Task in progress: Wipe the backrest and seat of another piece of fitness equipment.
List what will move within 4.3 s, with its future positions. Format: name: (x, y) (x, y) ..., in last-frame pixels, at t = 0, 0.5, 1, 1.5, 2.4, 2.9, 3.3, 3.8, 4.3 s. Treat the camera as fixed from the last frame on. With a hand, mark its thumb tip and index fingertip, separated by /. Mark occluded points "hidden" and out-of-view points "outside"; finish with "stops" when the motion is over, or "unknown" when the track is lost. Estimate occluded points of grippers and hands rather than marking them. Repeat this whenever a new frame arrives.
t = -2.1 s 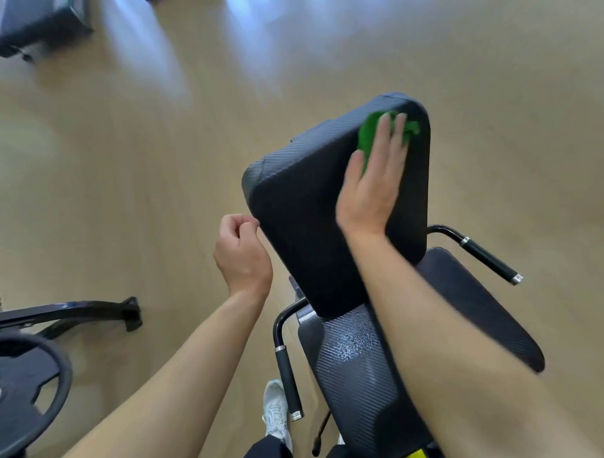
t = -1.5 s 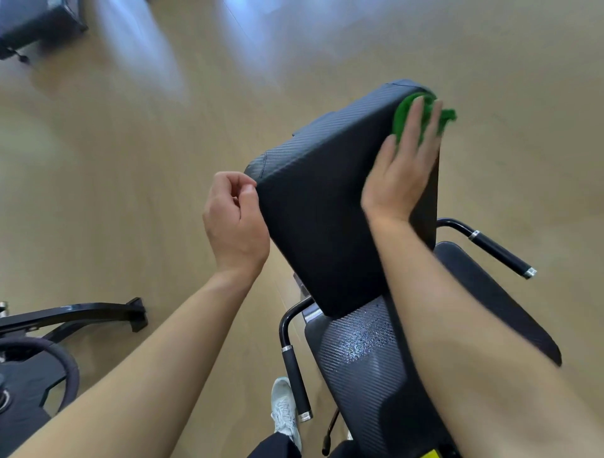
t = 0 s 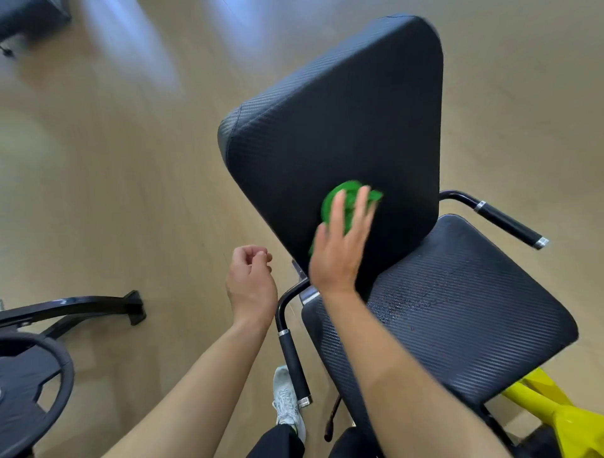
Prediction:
green towel: (345, 208) (438, 181) (416, 162) (389, 251) (313, 241) (321, 294) (305, 313) (318, 298) (315, 293)
left hand: (255, 255)/(265, 251) (304, 286)/(317, 297) (297, 279)/(309, 287) (288, 299)/(301, 302) (258, 270)/(271, 269) (290, 299)/(300, 302) (313, 291)/(308, 302) (301, 279)/(308, 281) (300, 278)/(309, 277)
right hand: (327, 219)/(343, 192) (444, 177)/(461, 162) (412, 164)/(435, 138) (386, 251)/(405, 241) (296, 247)/(318, 225) (320, 289)/(344, 286) (310, 309)/(303, 300) (332, 305)/(325, 305) (340, 299)/(329, 295)

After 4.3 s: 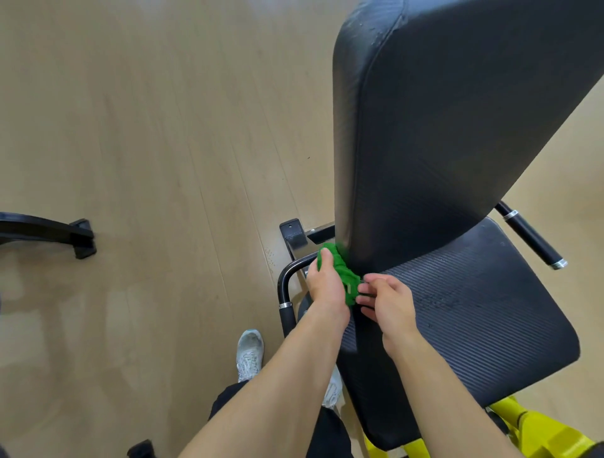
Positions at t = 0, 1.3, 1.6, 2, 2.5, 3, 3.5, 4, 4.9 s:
green towel: (341, 272) (345, 209) (340, 147) (358, 51) (405, 10) outside outside outside (547, 133)
left hand: (328, 251)/(334, 253) (321, 167)/(332, 185) (315, 109)/(327, 122) outside/(334, 23) outside outside outside outside outside
right hand: (375, 284)/(363, 278) (415, 224)/(397, 211) (446, 169)/(422, 150) (546, 51)/(510, 29) outside outside outside outside (549, 110)/(539, 132)

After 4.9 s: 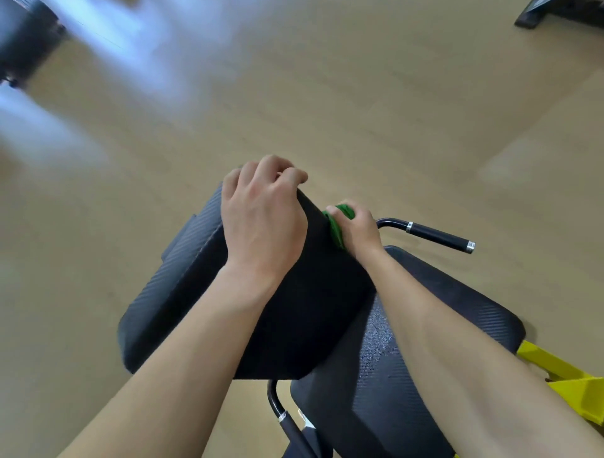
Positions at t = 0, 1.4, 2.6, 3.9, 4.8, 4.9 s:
green towel: (339, 221) (380, 276) (379, 284) (327, 377) (301, 387) (299, 390)
left hand: (274, 192)/(297, 180) (378, 302)/(387, 304) (376, 299)/(373, 291) (315, 392)/(315, 375) (296, 383)/(298, 375) (292, 392)/(298, 374)
right hand: (328, 207)/(334, 223) (385, 274)/(369, 255) (380, 279)/(373, 276) (327, 375)/(326, 370) (305, 394)/(312, 389) (312, 400)/(310, 394)

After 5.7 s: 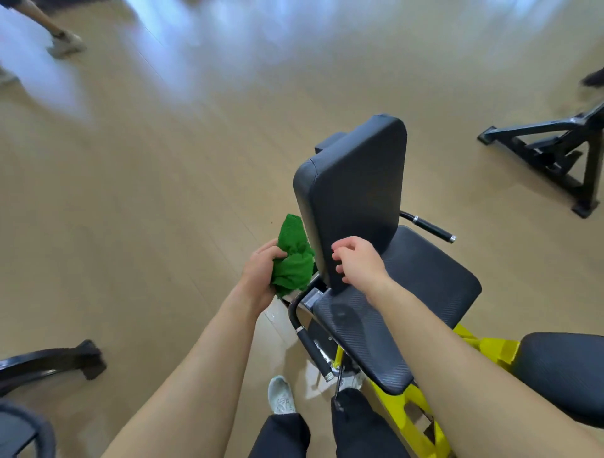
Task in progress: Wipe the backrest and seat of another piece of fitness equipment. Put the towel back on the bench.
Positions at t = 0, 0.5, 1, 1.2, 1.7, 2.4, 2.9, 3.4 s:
green towel: (293, 258) (330, 312) (319, 457) outside outside outside hidden hidden
left hand: (285, 260)/(299, 248) (317, 303)/(339, 288) outside/(331, 444) outside outside unknown
right hand: (338, 248)/(330, 247) (336, 292)/(331, 287) (321, 401)/(325, 384) outside outside outside unknown

